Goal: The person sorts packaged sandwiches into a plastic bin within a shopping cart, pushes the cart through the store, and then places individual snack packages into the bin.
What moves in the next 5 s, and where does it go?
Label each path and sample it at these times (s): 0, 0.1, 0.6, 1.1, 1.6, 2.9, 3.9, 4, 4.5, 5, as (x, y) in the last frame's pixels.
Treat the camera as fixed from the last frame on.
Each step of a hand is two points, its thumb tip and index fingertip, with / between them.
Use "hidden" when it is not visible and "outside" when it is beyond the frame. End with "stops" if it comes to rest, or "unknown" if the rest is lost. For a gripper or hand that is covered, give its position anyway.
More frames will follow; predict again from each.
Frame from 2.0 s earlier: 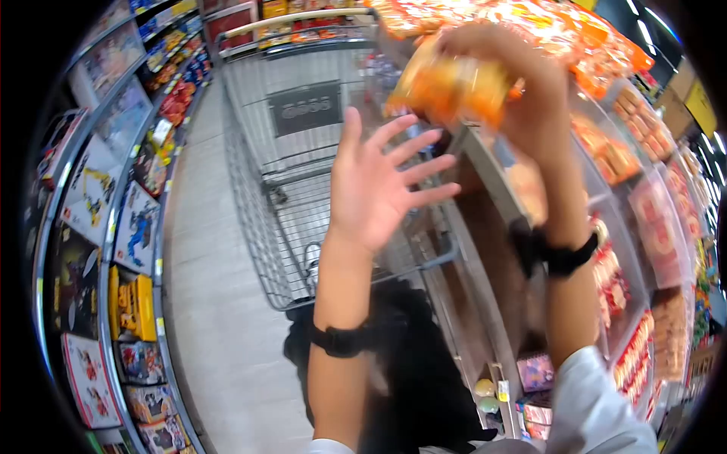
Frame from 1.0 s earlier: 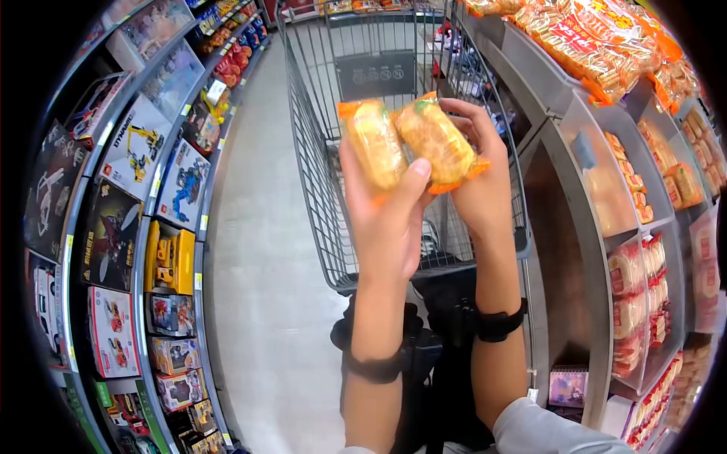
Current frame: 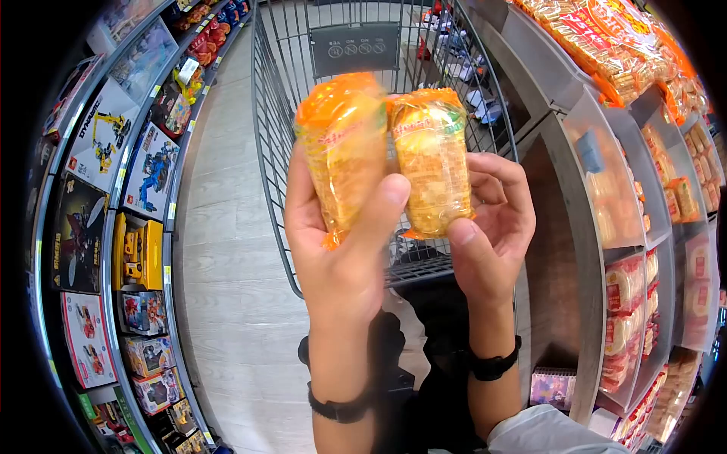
pair of small orange snack packets: (384, 159) (381, 158) (391, 157) (392, 156) (391, 157) (404, 207) (430, 268) (437, 271) (459, 293) (465, 303)
clear plastic bin of orange snack packets: (608, 176) (608, 176) (608, 176) (608, 176) (608, 176) (631, 179) (625, 177) (623, 175) (616, 177) (600, 174)
left hand: (401, 177)/(346, 113) (392, 176)/(339, 116) (389, 172)/(341, 114) (394, 173)/(345, 112) (399, 181)/(349, 106) (421, 220)/(392, 169) (424, 286)/(427, 240) (431, 293)/(433, 241) (454, 315)/(452, 263) (459, 323)/(454, 273)
right hand: (443, 226)/(471, 145) (438, 232)/(470, 144) (435, 241)/(478, 150) (442, 232)/(473, 147) (454, 225)/(465, 149) (627, 206)/(644, 195) (654, 202)/(651, 201) (651, 202)/(649, 201) (632, 217)/(633, 209) (623, 145)/(633, 144)

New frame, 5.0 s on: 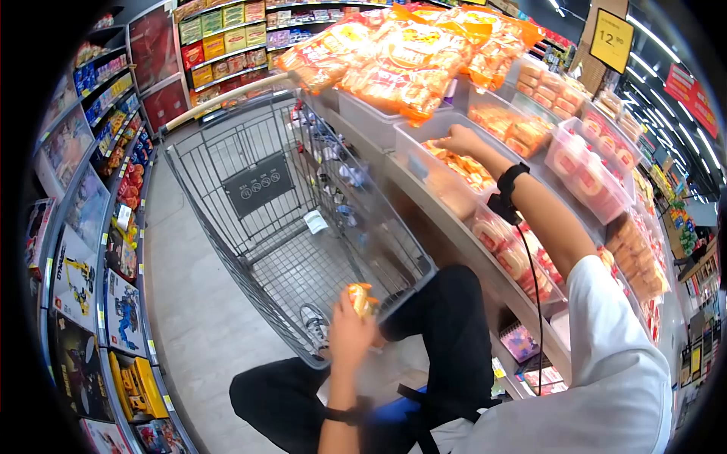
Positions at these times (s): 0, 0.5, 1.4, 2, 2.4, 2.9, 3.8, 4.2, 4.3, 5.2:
large orange bag of rice crackers: (407, 66) (407, 66) (407, 66) (407, 66) (407, 66) (407, 66) (407, 66) (403, 66) (401, 65) (403, 36)
left hand: (365, 314)/(344, 285) (378, 314)/(361, 283) (378, 311)/(359, 282) (377, 307)/(360, 285) (373, 312)/(362, 287) (383, 299)/(363, 282) (365, 305)/(349, 286) (371, 312)/(353, 284) (370, 313)/(352, 284) (365, 311)/(347, 281)
right hand: (430, 144)/(445, 135) (399, 111)/(412, 106) (411, 134)/(410, 130) (394, 125)/(405, 115) (399, 117)/(403, 112) (389, 132)/(394, 116) (390, 115)/(410, 104) (419, 57)/(440, 71) (421, 55)/(432, 68) (437, 21)/(456, 30)

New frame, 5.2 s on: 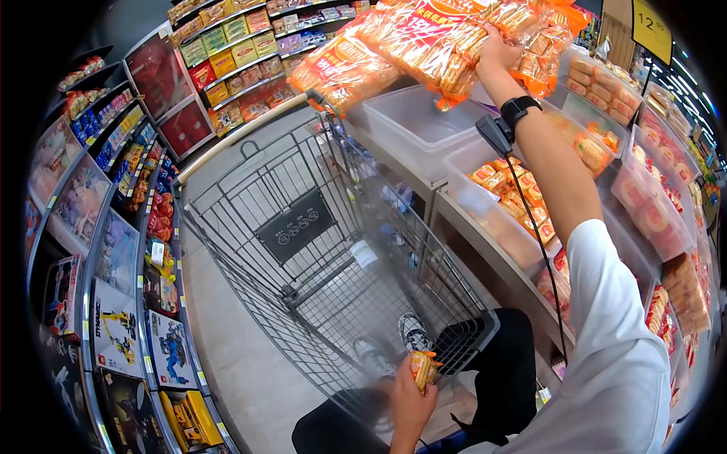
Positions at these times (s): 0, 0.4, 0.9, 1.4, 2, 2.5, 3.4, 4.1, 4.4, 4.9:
pair of small orange snack packets: (424, 369) (423, 368) (424, 368) (423, 366) (427, 366) (427, 364) (431, 364) (412, 366) (400, 378) (401, 376)
large orange bag of rice crackers: (437, 36) (441, 67) stops
left hand: (429, 381)/(410, 353) (430, 373)/(415, 354) (428, 379)/(416, 356) (428, 379)/(414, 354) (432, 379)/(415, 351) (433, 378)/(414, 350) (433, 374)/(423, 348) (417, 372)/(406, 351) (405, 383)/(391, 360) (401, 385)/(392, 359)
right hand: (484, 20)/(507, 30) (448, 88)/(454, 90) (469, 53)/(480, 65) (461, 105)/(475, 108) (505, 202)/(496, 189) (506, 209)/(502, 195) (598, 364)/(612, 338) (603, 357)/(611, 337) (604, 354)/(611, 341) (603, 342)/(609, 339)

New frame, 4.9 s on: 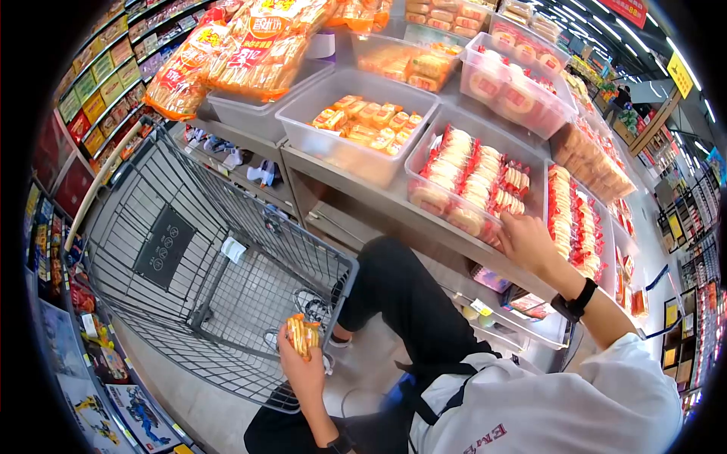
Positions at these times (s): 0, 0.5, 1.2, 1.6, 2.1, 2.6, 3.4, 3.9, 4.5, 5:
pair of small orange snack packets: (302, 335) (301, 335) (302, 330) (300, 337) (300, 331) (301, 328) (300, 332) (304, 342) (371, 358) (382, 373)
clear plastic bin of orange snack packets: (358, 127) (358, 127) (358, 127) (358, 127) (358, 127) (361, 124) (364, 122) (286, 148) (250, 315) (260, 316)
left hand: (307, 344)/(285, 321) (307, 343)/(283, 320) (310, 340)/(287, 319) (306, 341)/(284, 323) (307, 341)/(284, 320) (307, 336)/(282, 318) (307, 340)/(282, 322) (312, 350)/(292, 330) (381, 372)/(353, 353) (386, 381)/(362, 362)
right hand: (501, 230)/(508, 225) (503, 240)/(509, 218) (512, 91)/(527, 82) (520, 95)/(533, 84) (487, 76)/(497, 55) (354, 146)/(356, 143) (356, 147)/(355, 142) (350, 187)/(327, 169) (298, 304)/(291, 307) (295, 308)/(283, 300)

